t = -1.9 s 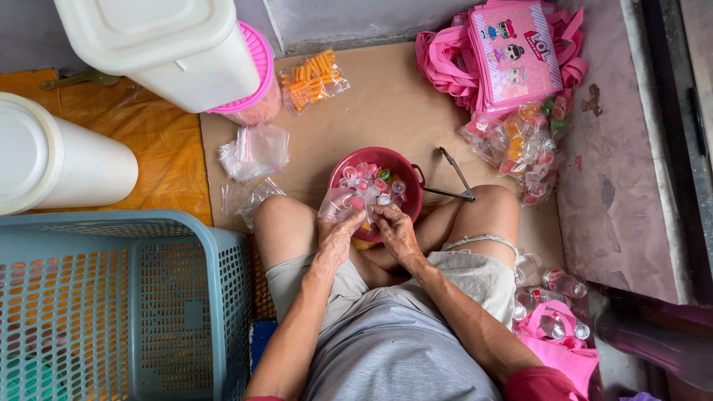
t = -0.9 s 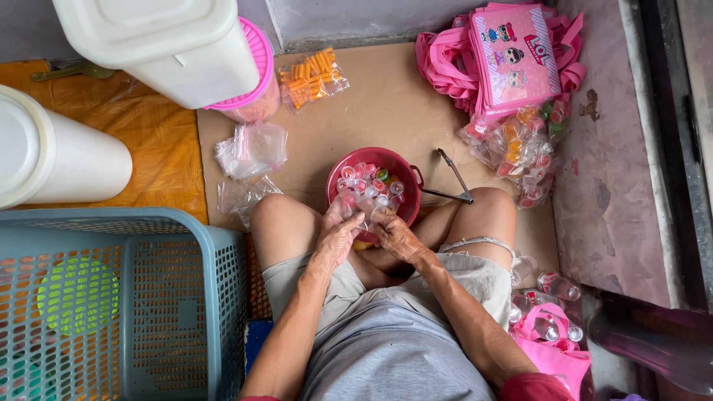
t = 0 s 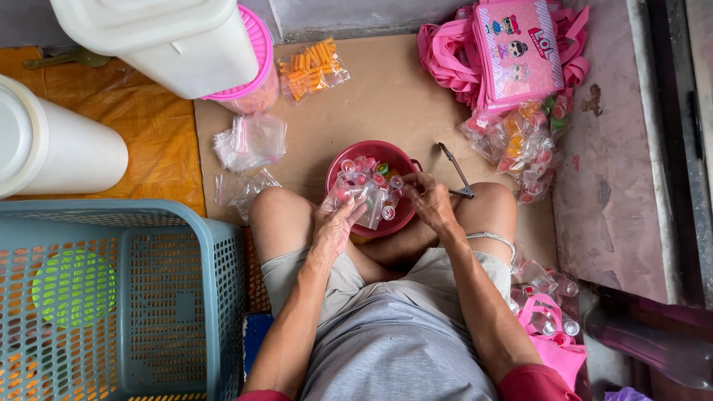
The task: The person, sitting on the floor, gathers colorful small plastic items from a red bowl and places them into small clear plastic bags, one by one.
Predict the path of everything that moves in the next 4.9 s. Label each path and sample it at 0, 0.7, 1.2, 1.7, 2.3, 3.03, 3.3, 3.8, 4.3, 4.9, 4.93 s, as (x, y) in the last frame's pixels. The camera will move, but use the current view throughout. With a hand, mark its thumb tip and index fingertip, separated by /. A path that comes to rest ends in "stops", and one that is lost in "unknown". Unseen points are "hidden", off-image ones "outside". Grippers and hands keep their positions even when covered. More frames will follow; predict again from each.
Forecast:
small clear zip bag: (354, 203) (349, 204) (349, 200) (350, 202) (353, 206) (356, 209) (349, 204) (348, 204) (341, 198) stops
pink jelly cup: hidden hidden (381, 201) (368, 203) (361, 215) (355, 216) (352, 214) hidden hidden hidden hidden
left hand: (354, 197)/(348, 185) (359, 197)/(341, 187) (354, 194)/(339, 191) (360, 194)/(343, 185) (355, 193)/(349, 178) (353, 196)/(355, 190) (344, 192)/(345, 185) (358, 201)/(350, 183) (338, 188)/(343, 181) stops
right hand: (404, 189)/(401, 179) (392, 218)/(387, 210) (384, 207)/(385, 194) (374, 211)/(374, 196) (375, 215)/(367, 203) (364, 221)/(354, 211) (355, 221)/(354, 215) (362, 225)/(355, 224) (366, 220)/(357, 217) (381, 199)/(382, 192) (381, 202)/(381, 195)

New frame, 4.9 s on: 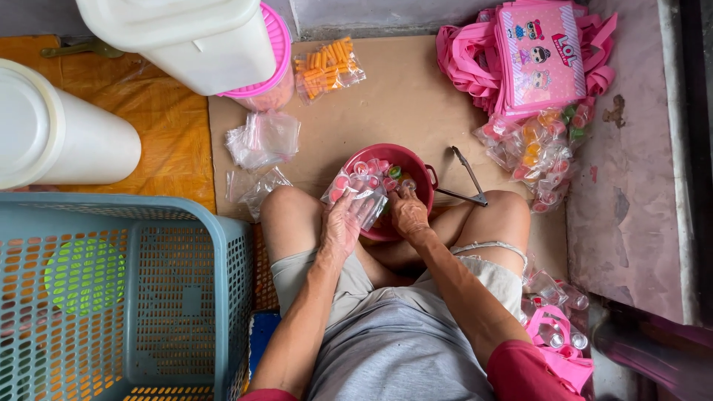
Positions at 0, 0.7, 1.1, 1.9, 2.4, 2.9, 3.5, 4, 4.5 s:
green jelly cup: hidden (373, 213) (373, 212) (372, 210) (369, 201) (348, 192) (352, 196) (355, 194) (349, 193)
left hand: (352, 191)/(351, 185) (363, 197)/(349, 191) (360, 194)/(347, 188) (367, 195)/(352, 187) (378, 203)/(360, 185) (362, 196)/(346, 181) (364, 197)/(350, 184) (367, 193)/(350, 180) (360, 192)/(346, 184)
right hand: (392, 206)/(392, 198) (388, 217)/(394, 202) (379, 219)/(373, 211) (369, 216)/(377, 204) (377, 213)/(379, 210) (392, 197)/(386, 187) (379, 210)/(385, 207) (394, 208)/(393, 200) (383, 211)/(381, 199)

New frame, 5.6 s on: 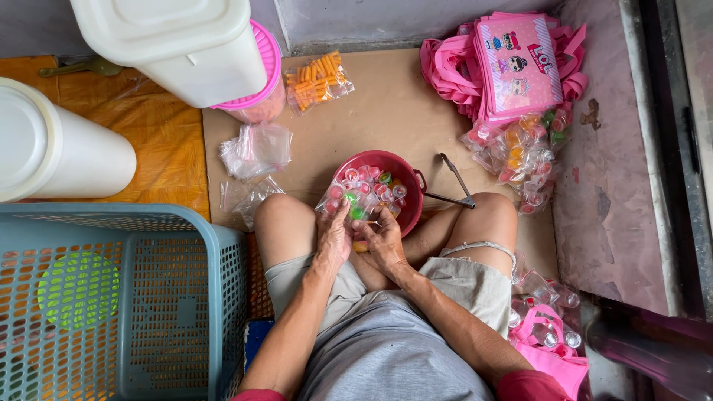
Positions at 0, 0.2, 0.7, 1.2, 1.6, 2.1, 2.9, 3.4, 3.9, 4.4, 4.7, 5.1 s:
small clear zip bag: (346, 205) (348, 207) (354, 210) (362, 209) (376, 216) (376, 227) (378, 228) stops
green jelly cup: (351, 197) (351, 202) (358, 203) (359, 202) (370, 216) (369, 229) (371, 229) stops
green jelly cup: (356, 213) (360, 213) (358, 216) (357, 214) (384, 222) (381, 227) (384, 230) stops
left hand: (350, 199)/(345, 194) (350, 196)/(345, 191) (352, 201)/(346, 191) (349, 198)/(345, 196) (356, 209)/(357, 207) (365, 213)/(368, 216) (370, 211)/(372, 216) (373, 211)/(375, 218) stops
right hand: (356, 222)/(364, 211) (368, 217)/(370, 212) (368, 222)/(363, 223) (370, 222)/(365, 224) (394, 207)/(397, 204) (394, 211)/(399, 204) (391, 211)/(399, 201) (386, 216)/(396, 205) (394, 214)/(406, 198) (410, 205)/(414, 198) (416, 202)/(416, 197) (419, 200)/(416, 196)

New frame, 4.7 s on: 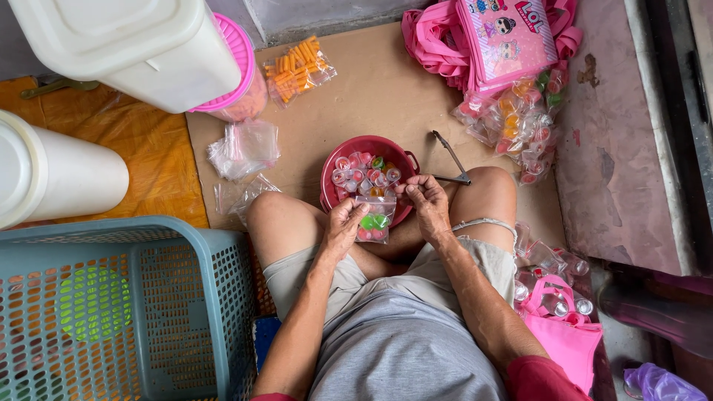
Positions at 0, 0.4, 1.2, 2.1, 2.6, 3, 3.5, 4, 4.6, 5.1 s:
small clear zip bag: (374, 219) (374, 219) (378, 219) (379, 225) (378, 226) (377, 224) (380, 220) (383, 220) (380, 223) (397, 213)
left hand: (369, 204)/(371, 210) (369, 203)/(371, 211) (374, 205)/(377, 211) (378, 211)/(377, 219) (380, 212)/(380, 215) (378, 211)/(379, 212) (378, 219)/(377, 216) (373, 218)/(374, 214) (368, 204)/(374, 208) (390, 221)/(380, 199)
right hand: (408, 186)/(408, 181) (411, 184)/(408, 179) (503, 233)/(512, 245) (386, 212)/(393, 202) (382, 213)/(389, 200) (387, 212)/(393, 200) (385, 215)/(392, 201) (392, 210)/(402, 199) (397, 207)/(409, 201) (399, 212)/(405, 207)

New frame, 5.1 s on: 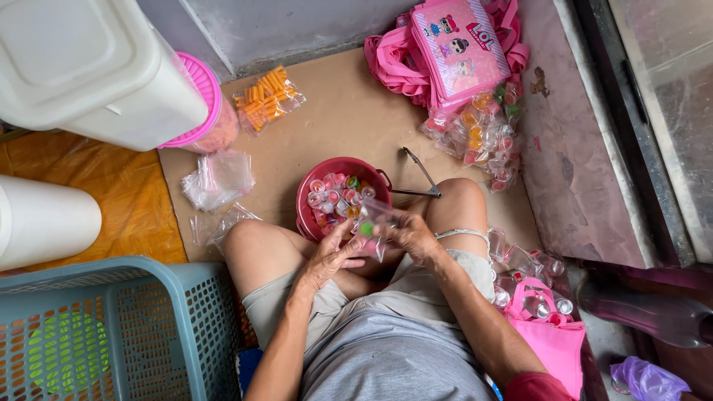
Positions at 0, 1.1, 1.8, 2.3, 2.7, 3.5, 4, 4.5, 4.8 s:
small clear zip bag: (373, 229) (526, 132) stops
small clear zip bag: hidden (219, 178) (224, 176) (322, 218) (340, 234) (331, 226) (315, 229) (296, 220) (305, 219)
left hand: (361, 239)/(352, 217) (240, 185)/(238, 185) (212, 178)/(218, 183) (309, 209)/(304, 197) (356, 243)/(345, 228) (343, 228)/(336, 223) (324, 221)/(326, 220) (298, 213)/(299, 208) (314, 217)/(307, 210)
right hand: (369, 229)/(376, 223) (463, 224)/(472, 212) (466, 222)/(474, 212) (348, 226)/(349, 200) (360, 234)/(366, 222) (341, 239)/(348, 232) (324, 253)/(324, 240) (351, 217)/(347, 211) (338, 228)/(341, 222)

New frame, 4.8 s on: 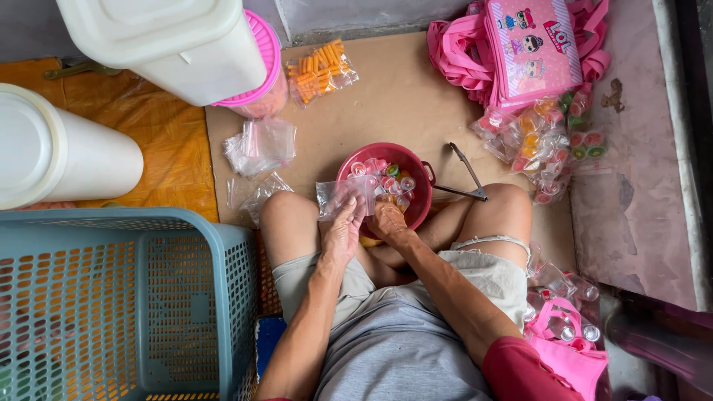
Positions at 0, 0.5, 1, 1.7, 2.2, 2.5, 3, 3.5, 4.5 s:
small clear zip bag: (345, 198) (342, 199) (357, 199) (337, 195) (313, 185) (317, 179) (319, 179) (334, 181) (364, 209)
purple jelly cup: hidden (391, 212) (379, 209) (334, 198) (326, 186) (330, 185) hidden hidden hidden
left hand: (356, 198)/(349, 190) (351, 194)/(346, 195) (379, 200)/(363, 192) (350, 191)/(340, 185) (316, 181)/(314, 176) (321, 176)/(320, 172) (325, 175)/(324, 173) (344, 183)/(339, 177) (383, 214)/(374, 198)
right hand: (371, 213)/(374, 207) (386, 209)/(386, 207) (379, 216)/(385, 204) (400, 178)/(397, 169) (370, 227)/(378, 211) (384, 197)/(382, 193) (384, 197)/(393, 191) (387, 204)/(394, 192) (389, 212)/(388, 206)

